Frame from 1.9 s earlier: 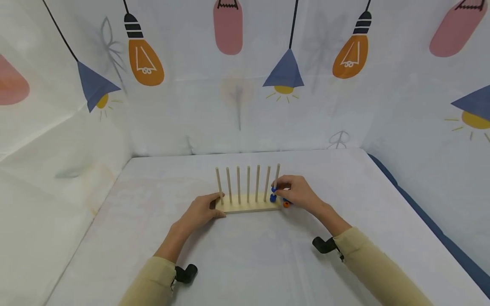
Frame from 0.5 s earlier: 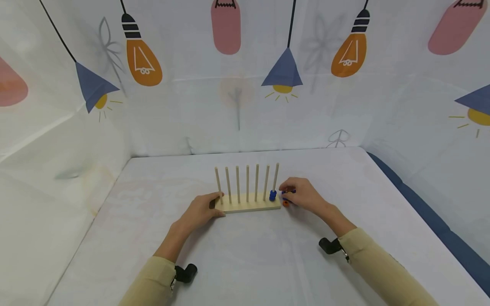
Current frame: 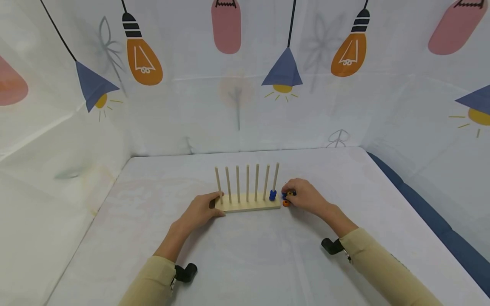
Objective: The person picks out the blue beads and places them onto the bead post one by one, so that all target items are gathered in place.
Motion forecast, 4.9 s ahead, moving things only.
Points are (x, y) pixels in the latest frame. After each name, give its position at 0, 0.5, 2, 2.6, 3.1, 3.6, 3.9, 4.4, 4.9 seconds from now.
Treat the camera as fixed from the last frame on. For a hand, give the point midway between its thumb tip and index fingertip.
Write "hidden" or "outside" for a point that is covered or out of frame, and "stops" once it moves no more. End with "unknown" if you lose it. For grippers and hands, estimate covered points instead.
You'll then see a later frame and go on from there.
blue bead: (284, 196) (284, 196) (283, 193) (280, 186) (280, 180) (281, 176) (281, 172) (282, 166) (281, 161)
right hand: (286, 197) (285, 199) (282, 196) (279, 189) (279, 183) (280, 178) (281, 174) (282, 168) (281, 162)

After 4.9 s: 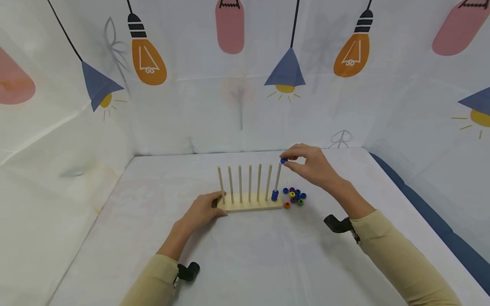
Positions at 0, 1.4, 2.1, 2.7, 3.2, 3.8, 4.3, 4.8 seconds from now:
blue bead: (283, 161) (278, 168) (277, 173) (277, 179) (275, 183) (276, 188) stops
right hand: (284, 161) (278, 170) (278, 175) (277, 182) (276, 187) (276, 190) (278, 191) (282, 189)

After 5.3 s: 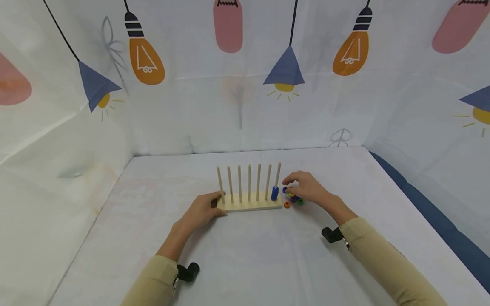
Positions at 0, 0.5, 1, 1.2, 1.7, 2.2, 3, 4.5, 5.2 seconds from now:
blue bead: (286, 190) (286, 190) (285, 188) (286, 188) (285, 185) (285, 184) (284, 179) (284, 167) (284, 161)
right hand: (286, 189) (285, 191) (286, 192) (286, 191) (285, 188) (284, 187) (283, 183) (285, 169) (283, 163)

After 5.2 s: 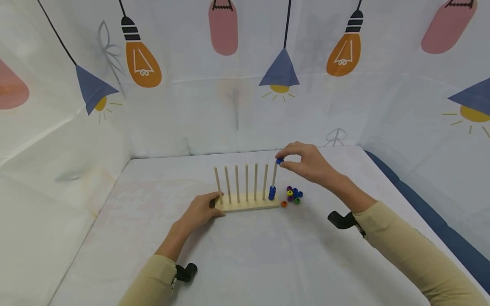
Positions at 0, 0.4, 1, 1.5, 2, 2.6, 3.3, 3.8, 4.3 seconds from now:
blue bead: (279, 161) (276, 160) (275, 166) (275, 172) (274, 178) (273, 184) stops
right hand: (279, 162) (275, 162) (275, 168) (275, 175) (274, 181) (273, 186) (275, 188) (282, 187) (291, 189)

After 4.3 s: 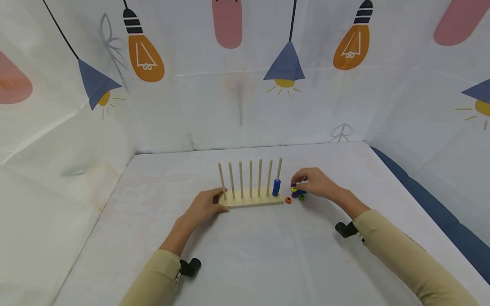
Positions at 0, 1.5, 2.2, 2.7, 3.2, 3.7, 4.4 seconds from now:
blue bead: (304, 191) (304, 189) (302, 186) (299, 182) (296, 179) (292, 173) (288, 165)
right hand: (296, 186) (305, 192) (302, 190) (298, 186) (295, 183) (291, 177) (287, 169)

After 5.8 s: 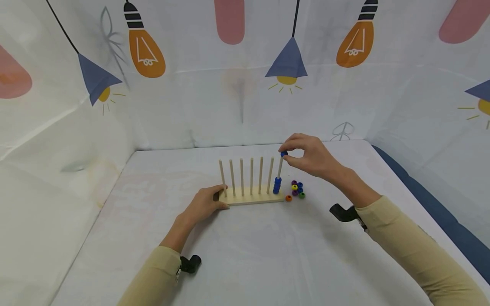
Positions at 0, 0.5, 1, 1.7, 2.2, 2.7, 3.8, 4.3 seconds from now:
blue bead: (284, 154) (282, 157) (281, 162) (279, 173) stops
right hand: (283, 156) (281, 160) (280, 166) (278, 177) (278, 179) (280, 181) (302, 183) (301, 184)

